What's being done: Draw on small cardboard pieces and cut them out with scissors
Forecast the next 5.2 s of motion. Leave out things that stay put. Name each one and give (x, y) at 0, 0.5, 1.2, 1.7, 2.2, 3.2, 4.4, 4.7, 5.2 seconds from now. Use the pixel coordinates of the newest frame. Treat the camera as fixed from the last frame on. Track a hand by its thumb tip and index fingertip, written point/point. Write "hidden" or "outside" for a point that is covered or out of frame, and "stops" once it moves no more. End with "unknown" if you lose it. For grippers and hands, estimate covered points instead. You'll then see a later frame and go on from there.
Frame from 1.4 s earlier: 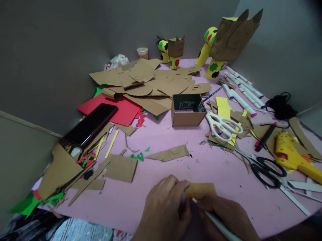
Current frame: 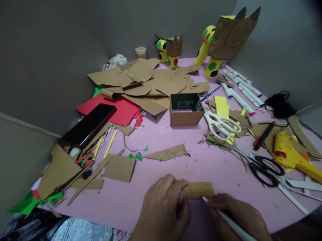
small rectangular cardboard piece: (198, 190) (198, 190) (197, 190) (198, 190) (198, 190) (198, 190) (198, 189) (197, 190) (208, 199)
white marker with orange tip: (230, 222) (230, 221) (229, 220) (234, 221) (247, 222) (238, 222) (250, 213) (241, 191) (235, 206)
small white marker cap: hidden hidden hidden hidden hidden hidden (176, 201) (174, 203) (172, 211)
left hand: (180, 202)/(189, 187) (182, 199)/(188, 186) (183, 199)/(189, 185) (182, 199)/(189, 185) (182, 198)/(189, 185) (183, 199)/(189, 185) (183, 200)/(186, 187) (183, 199)/(185, 193) (191, 202)/(185, 189)
right hand: (214, 210)/(209, 214) (214, 209)/(208, 212) (214, 207)/(209, 210) (217, 207)/(212, 213) (224, 204)/(223, 216) (219, 207)/(216, 214) (224, 191)/(221, 183) (234, 181)/(217, 166) (228, 202)/(221, 211)

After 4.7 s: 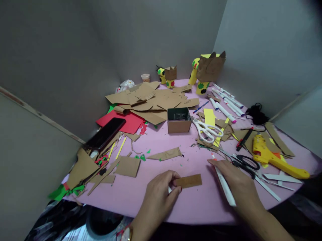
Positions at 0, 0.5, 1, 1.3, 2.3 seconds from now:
small rectangular cardboard piece: (188, 181) (194, 184) (205, 184) (194, 177) (193, 182)
white marker with orange tip: (223, 182) (206, 179) (205, 176) stops
small white marker cap: (170, 190) (166, 184) (157, 153) stops
left hand: (178, 189)/(179, 184) (180, 184)/(178, 178) (200, 181)/(201, 191) (195, 175)/(191, 180) (197, 183)/(189, 184)
right hand: (219, 175)/(206, 164) (205, 182)/(205, 194) (211, 181)/(215, 195) (244, 160)/(236, 154) (215, 141)/(214, 133)

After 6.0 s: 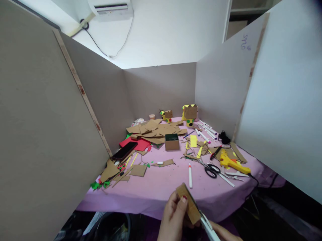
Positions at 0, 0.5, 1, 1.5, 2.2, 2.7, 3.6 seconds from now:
small rectangular cardboard piece: (189, 204) (197, 205) (193, 195) (189, 210) (192, 215) (187, 216) (199, 231)
white-handled scissors: hidden hidden hidden hidden (218, 224) (215, 233) (215, 205)
left hand: (188, 196)/(189, 199) (197, 196)/(199, 196) (193, 187)/(195, 189) (191, 196)/(191, 201) (200, 212)/(198, 222) (196, 213)/(193, 228) (209, 236)/(199, 230)

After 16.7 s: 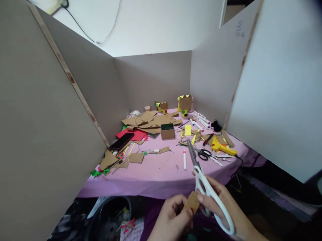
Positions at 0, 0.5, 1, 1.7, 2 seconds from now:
small rectangular cardboard piece: (191, 206) (184, 202) (181, 203) (180, 204) (186, 204)
white-handled scissors: (200, 177) (199, 195) (209, 209) stops
left hand: (193, 206)/(188, 214) (190, 199)/(190, 203) (193, 203)/(195, 208) stops
right hand: (196, 195)/(193, 183) (201, 218)/(191, 191) (221, 237)/(202, 208) (221, 237)/(203, 207) (218, 236)/(201, 208)

